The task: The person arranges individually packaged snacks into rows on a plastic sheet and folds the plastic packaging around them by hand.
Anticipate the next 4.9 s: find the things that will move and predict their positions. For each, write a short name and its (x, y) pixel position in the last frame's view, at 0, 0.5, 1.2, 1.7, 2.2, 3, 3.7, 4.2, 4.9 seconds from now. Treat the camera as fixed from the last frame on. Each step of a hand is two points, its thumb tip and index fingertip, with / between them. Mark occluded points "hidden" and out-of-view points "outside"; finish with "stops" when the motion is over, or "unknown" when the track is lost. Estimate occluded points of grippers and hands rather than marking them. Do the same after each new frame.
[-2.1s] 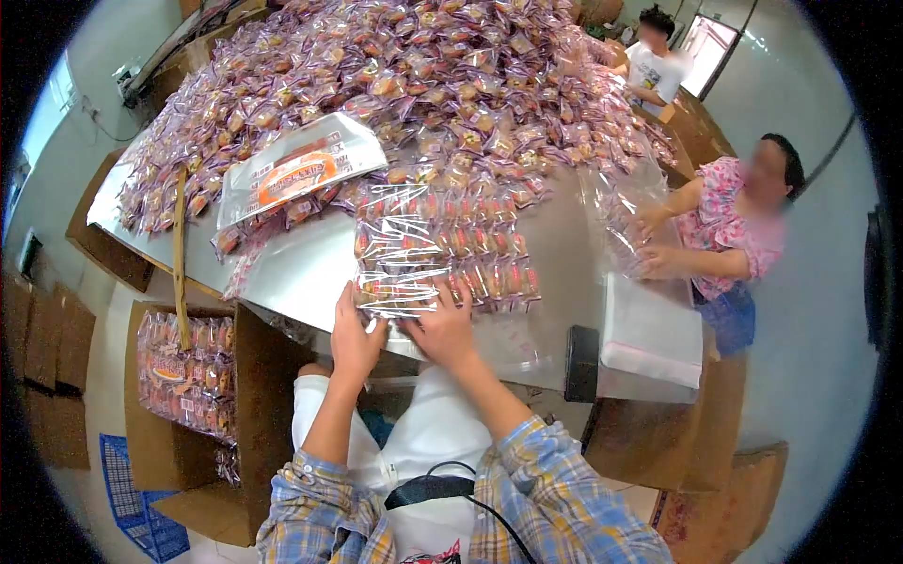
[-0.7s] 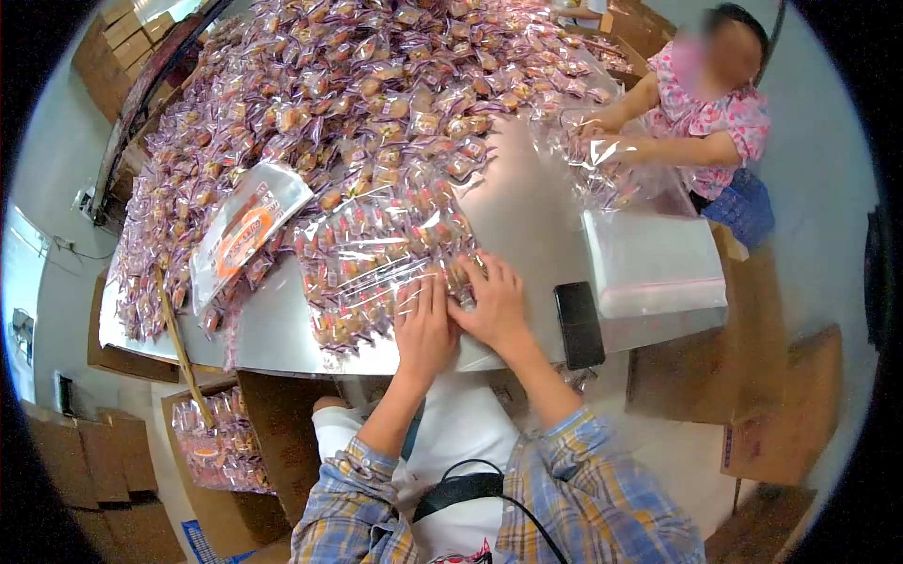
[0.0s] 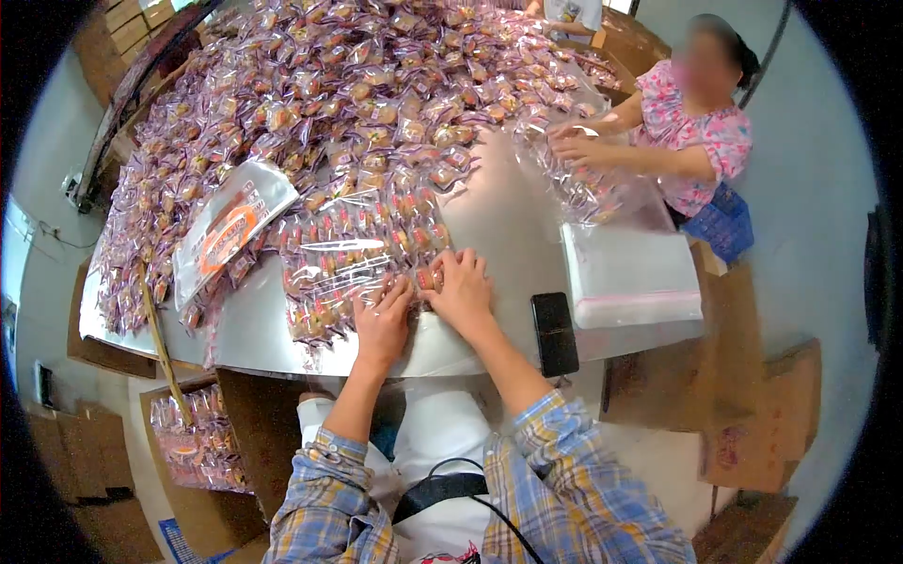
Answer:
left hand: (409, 304)/(408, 290) (371, 330)/(350, 296) (370, 328)/(351, 298) (375, 322)/(362, 300) (365, 319)/(359, 289) (276, 317)/(255, 301) (284, 311)/(259, 299) (285, 315)/(262, 301) (290, 308)/(264, 298)
right hand: (424, 292)/(440, 261) (433, 313)/(467, 268) (402, 341)/(387, 306) (388, 316)/(375, 279) (391, 300)/(382, 270) (352, 503)/(307, 490) unknown

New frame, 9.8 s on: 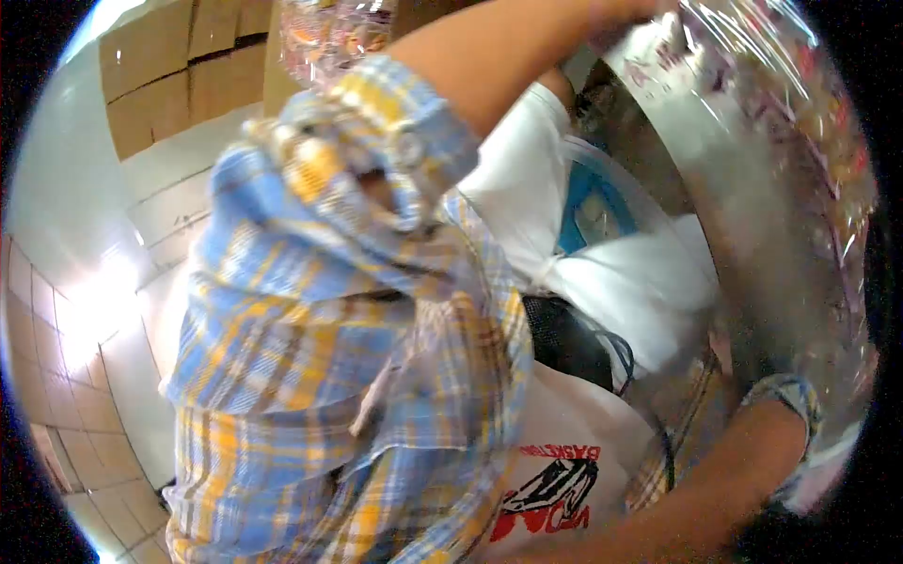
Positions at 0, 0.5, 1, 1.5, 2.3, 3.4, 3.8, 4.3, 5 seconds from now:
clear plastic bag of snack rows: (804, 134) (804, 134) (804, 134) (804, 134) (804, 134) (843, 148) (838, 142) (841, 150) (842, 154)

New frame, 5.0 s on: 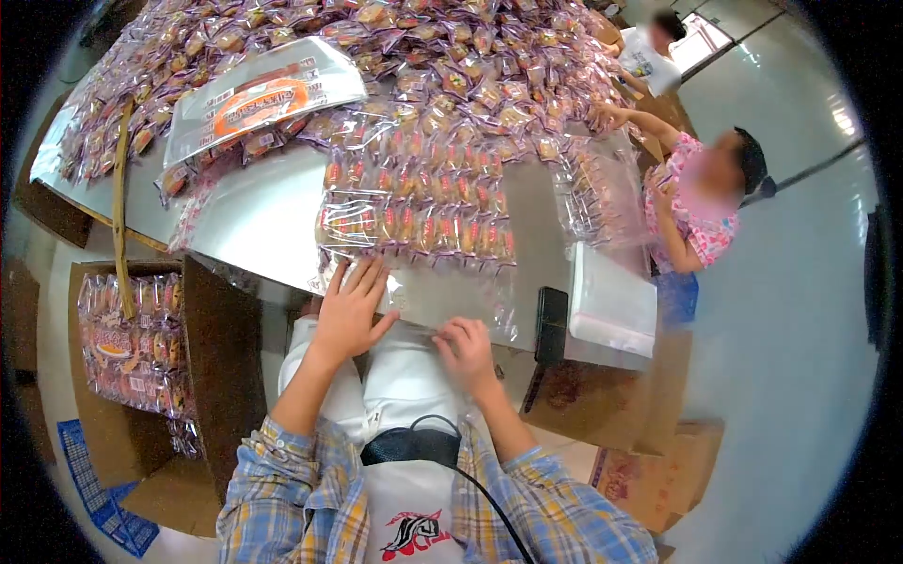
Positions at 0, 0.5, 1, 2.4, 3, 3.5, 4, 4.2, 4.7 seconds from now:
clear plastic bag of snack rows: (418, 204) (421, 209) (421, 209) (400, 207) (398, 201) (402, 202) (399, 248) (399, 235) (401, 222)
left hand: (395, 313)/(383, 269) (394, 313)/(382, 268) (396, 313)/(382, 266) (441, 259)/(430, 253) (402, 316)/(397, 284) (317, 343)/(333, 323) (301, 342)/(302, 335) (298, 295)/(298, 297) (318, 249)/(308, 252)
right hand: (438, 341)/(441, 332) (440, 338)/(442, 332) (447, 365)/(449, 366) (429, 340)/(446, 297) (447, 348)/(447, 305) (499, 356)/(488, 343) (519, 363)/(522, 354) (531, 332)/(529, 330) (510, 284)/(514, 293)

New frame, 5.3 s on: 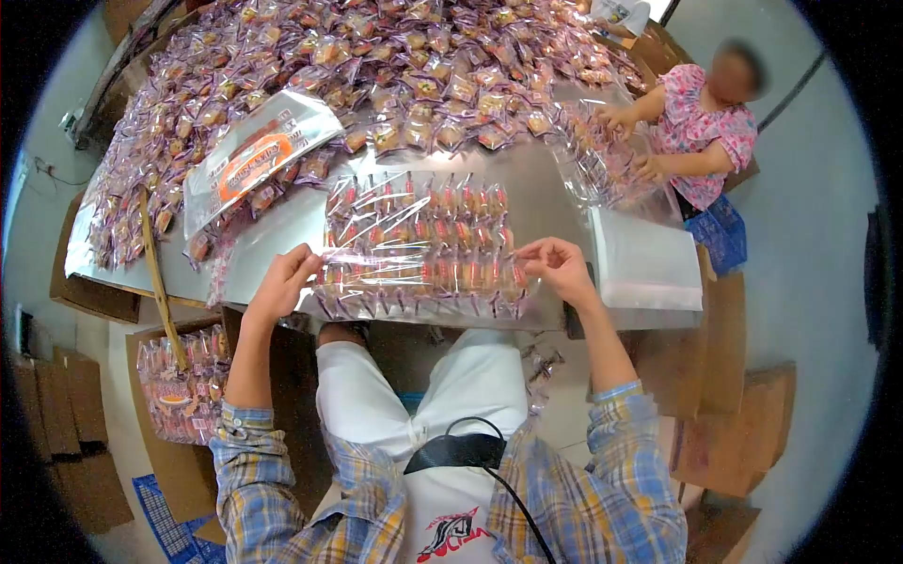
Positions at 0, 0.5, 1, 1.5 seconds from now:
right hand: (523, 262)/(542, 264) (516, 248)/(528, 259) (514, 242)/(527, 250) (511, 254)/(521, 269)

